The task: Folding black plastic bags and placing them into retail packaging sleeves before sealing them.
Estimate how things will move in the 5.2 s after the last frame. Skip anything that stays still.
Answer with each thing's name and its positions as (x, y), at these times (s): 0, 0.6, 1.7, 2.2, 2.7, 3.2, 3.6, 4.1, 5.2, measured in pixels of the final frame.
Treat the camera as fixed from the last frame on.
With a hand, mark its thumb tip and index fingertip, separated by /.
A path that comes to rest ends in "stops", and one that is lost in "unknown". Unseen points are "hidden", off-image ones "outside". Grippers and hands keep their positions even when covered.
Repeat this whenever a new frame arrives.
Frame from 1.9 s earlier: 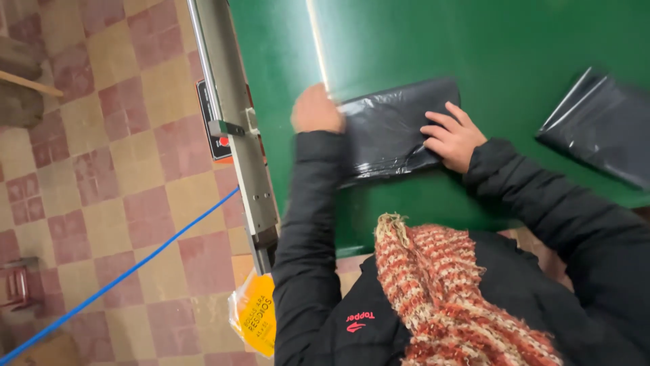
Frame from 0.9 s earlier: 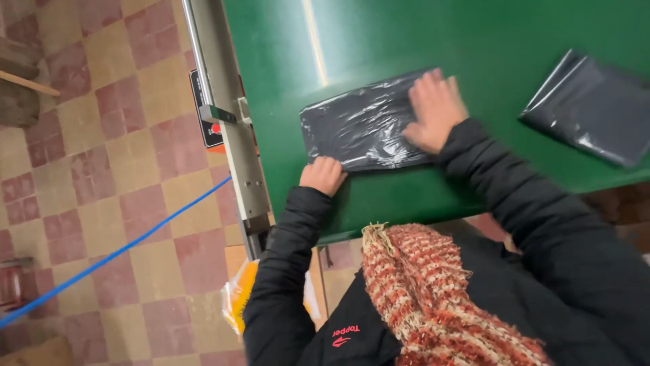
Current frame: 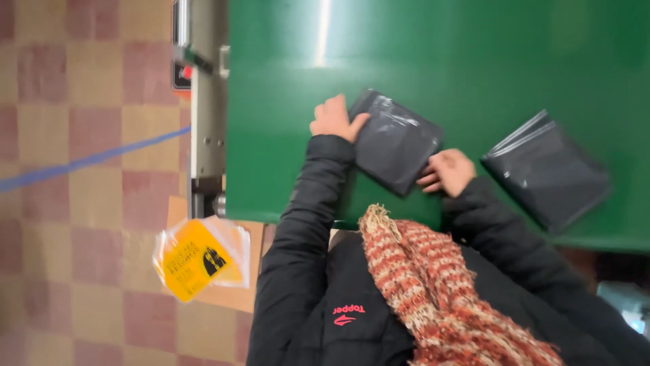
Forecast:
black plastic bag bundle: (394, 140) (383, 143) (431, 184) (419, 187) (383, 197) (377, 210) (371, 194) (367, 189) (284, 215)
yellow printed packaging sleeve: (193, 260) (193, 260) (316, 133) (363, 121) (355, 123) (355, 131) (346, 117) (346, 124) (267, 213)
left hand: (369, 116)/(346, 103) (235, 231)/(237, 231) (349, 155)/(347, 149) (378, 147)/(372, 141) (385, 143)/(382, 140) (381, 164)/(383, 159) (339, 174)/(333, 161) (328, 180)/(323, 180) (224, 260)/(218, 259)
right hand: (436, 154)/(433, 154) (400, 120)/(408, 114) (452, 188)/(449, 167) (433, 197)/(439, 176) (389, 194)/(398, 171) (380, 194)/(387, 181) (385, 163)/(386, 158) (394, 156)/(396, 161) (343, 158)/(361, 169)

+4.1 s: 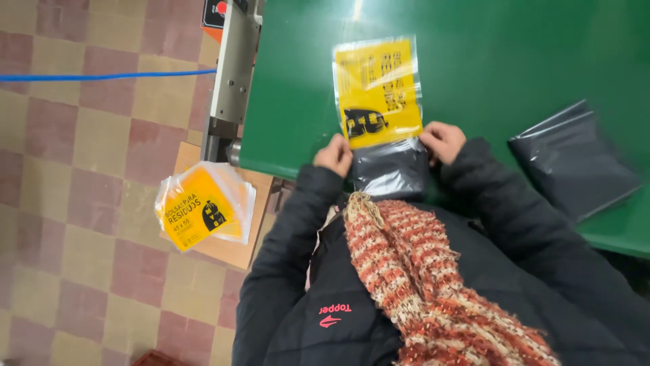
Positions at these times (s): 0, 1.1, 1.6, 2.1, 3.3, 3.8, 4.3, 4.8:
black plastic bag bundle: (388, 166) (307, 168) hidden hidden hidden hidden hidden hidden
black plastic bag bundle: (575, 163) hidden hidden (580, 167) (574, 204) (571, 196) (536, 188) (558, 209)
yellow printed packaging sleeve: (378, 94) (283, 165) (334, 139) (372, 119) stops
yellow printed packaging sleeve: (196, 209) (196, 209) (202, 211) (179, 205) (509, 92) (499, 92) (497, 78) (503, 81)
left hand: (350, 149)/(344, 149) (238, 203)/(232, 202) (238, 191)/(224, 193) (194, 206)/(176, 195) (521, 136)/(518, 135) (510, 136)/(505, 132) (514, 148)/(520, 128) (491, 143)/(493, 128)
right hand: (422, 136)/(422, 142) (378, 119)/(395, 133) unknown

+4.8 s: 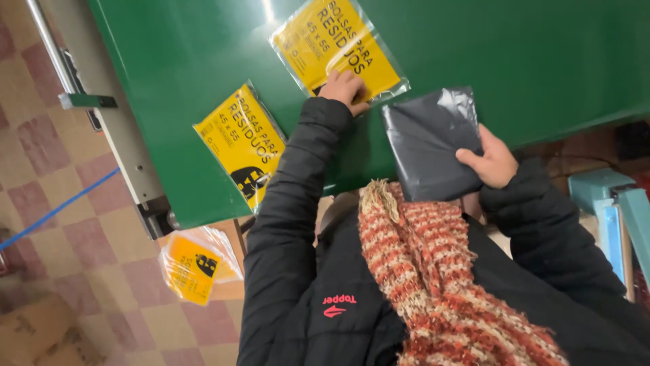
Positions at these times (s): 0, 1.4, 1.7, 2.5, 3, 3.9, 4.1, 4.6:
black plastic bag bundle: (434, 144) (371, 134) (377, 138) (200, 78) hidden hidden hidden hidden
yellow printed packaging sleeve: (242, 144) (242, 144) (242, 144) (242, 144) (242, 144) (240, 135) (251, 164) (430, 227)
yellow printed packaging sleeve: (337, 51) (340, 48) (350, 66) (164, 92) (245, 136) (242, 126) (242, 171) (455, 243)
left hand: (367, 105)/(361, 91) (328, 111)/(313, 106) (332, 127)/(327, 122) (146, 112)/(137, 109) (266, 118)/(248, 94) (279, 145)/(244, 116) (291, 175)/(262, 125) (422, 207)/(434, 192)
right hand: (459, 150)/(457, 119) (397, 87)/(402, 85) (408, 102)/(411, 109) (263, 28)/(275, 43) (318, 145)/(323, 142) (312, 146)/(321, 143) (279, 186)/(290, 181) (483, 299)/(505, 292)

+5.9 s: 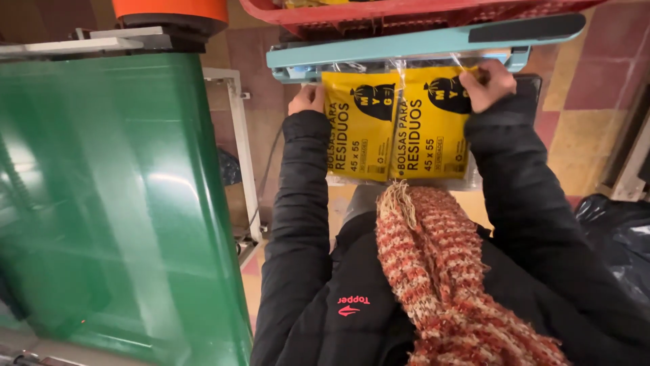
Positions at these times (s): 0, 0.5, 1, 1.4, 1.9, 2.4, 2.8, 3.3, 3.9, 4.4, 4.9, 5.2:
yellow printed packaging sleeve: (360, 122) (354, 119) (360, 116) (349, 113) (345, 115) (345, 120) stops
light blue heat sealer arm: (427, 43) (427, 43) (427, 43) (427, 43) (427, 43) (390, 59) (376, 61) (364, 66) (365, 74) (366, 71) (365, 65) (371, 69)
left hand: (322, 86)/(319, 88) (317, 77)/(309, 83) (364, 97)/(335, 66) (393, 115)/(374, 78) (410, 124)/(397, 82) (448, 152)/(450, 102) (445, 150)/(444, 102) (323, 163)/(295, 157) (314, 167)/(305, 169) (306, 172)/(301, 167) (314, 164)/(302, 166) (340, 149)/(305, 146)
right hand: (465, 73)/(477, 69) (481, 58)/(485, 50) (398, 121)/(401, 78) (396, 113)/(399, 68) (423, 102)/(431, 82) (447, 49)/(451, 37) (438, 49)/(439, 43) (431, 58)/(433, 54) (434, 62)/(443, 56) (435, 59)/(447, 56) (439, 50)/(448, 47) (443, 51)/(449, 47)

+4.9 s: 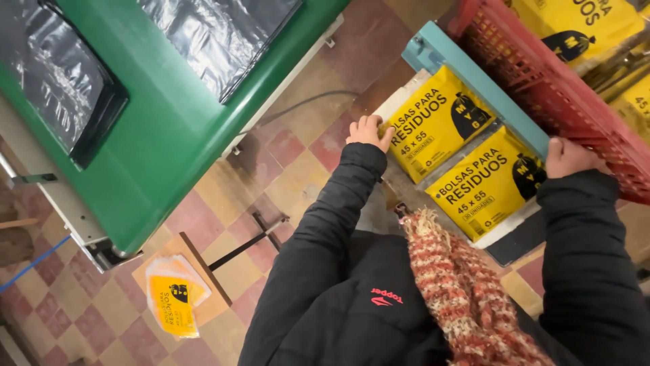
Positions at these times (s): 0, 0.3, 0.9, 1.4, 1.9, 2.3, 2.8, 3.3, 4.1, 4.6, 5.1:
yellow printed packaging sleeve: (439, 123) (441, 127) (437, 134) (434, 141) (482, 168) outside hidden hidden hidden hidden hidden
yellow printed packaging sleeve: (485, 184) (485, 184) (490, 187) (506, 217) (501, 218) outside outside hidden hidden hidden hidden
light blue heat sealer arm: (498, 100) (508, 104) (539, 135) stops
black plastic bag bundle: (218, 36) (218, 36) (218, 36) (218, 36) (218, 36) (218, 36) (218, 36) (338, 58) (336, 28) (331, 59) (332, 57)
left hand: (392, 129)/(380, 122) (422, 137)/(401, 110) (424, 124)/(416, 113) (424, 135)/(430, 127) (458, 186)/(476, 179) (375, 121)/(382, 93) (310, 178)/(300, 162) (324, 183)/(315, 147) (336, 183)/(323, 161) (275, 78)/(274, 75) (268, 69)/(264, 68)
right hand: (556, 139)/(558, 145) (564, 141)/(566, 144) (507, 195)/(516, 192) (502, 225)/(525, 223) (520, 252)/(521, 223) outside (611, 20)/(624, 37) unknown

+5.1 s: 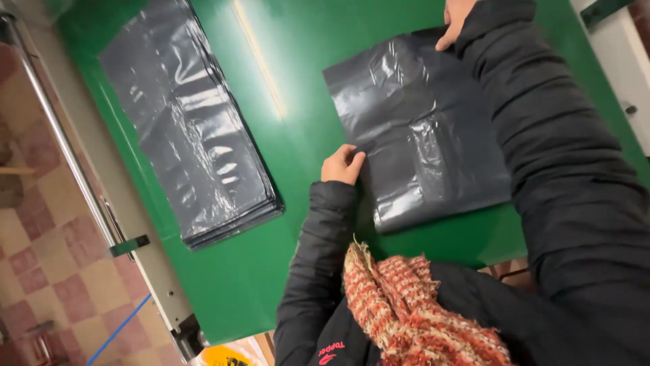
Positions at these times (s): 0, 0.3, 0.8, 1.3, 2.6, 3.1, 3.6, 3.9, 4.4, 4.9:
black plastic bag bundle: (421, 132) (429, 159) (445, 180) (437, 170) (490, 155) stops
black plastic bag bundle: (188, 124) (188, 124) (188, 124) (188, 124) (217, 136) (216, 106) (254, 182) (277, 162) (287, 167) (281, 186)
left hand: (361, 155)/(354, 150) (361, 154)/(352, 162) (387, 154)/(376, 142) (446, 182)/(424, 142) (285, 198)/(242, 168) (257, 206)/(243, 192) (260, 277)/(260, 266) (246, 195)/(244, 188) (225, 204)/(219, 198) (223, 199)/(217, 196)
right hand: (437, 41)/(446, 12) (473, 92)/(474, 84) (502, 203)/(494, 194) (432, 160)/(445, 125) (390, 177)/(386, 167) (284, 159)/(288, 156) (301, 211)/(290, 230) (337, 179)/(324, 194) (279, 117)/(267, 82) (252, 162)/(240, 156)

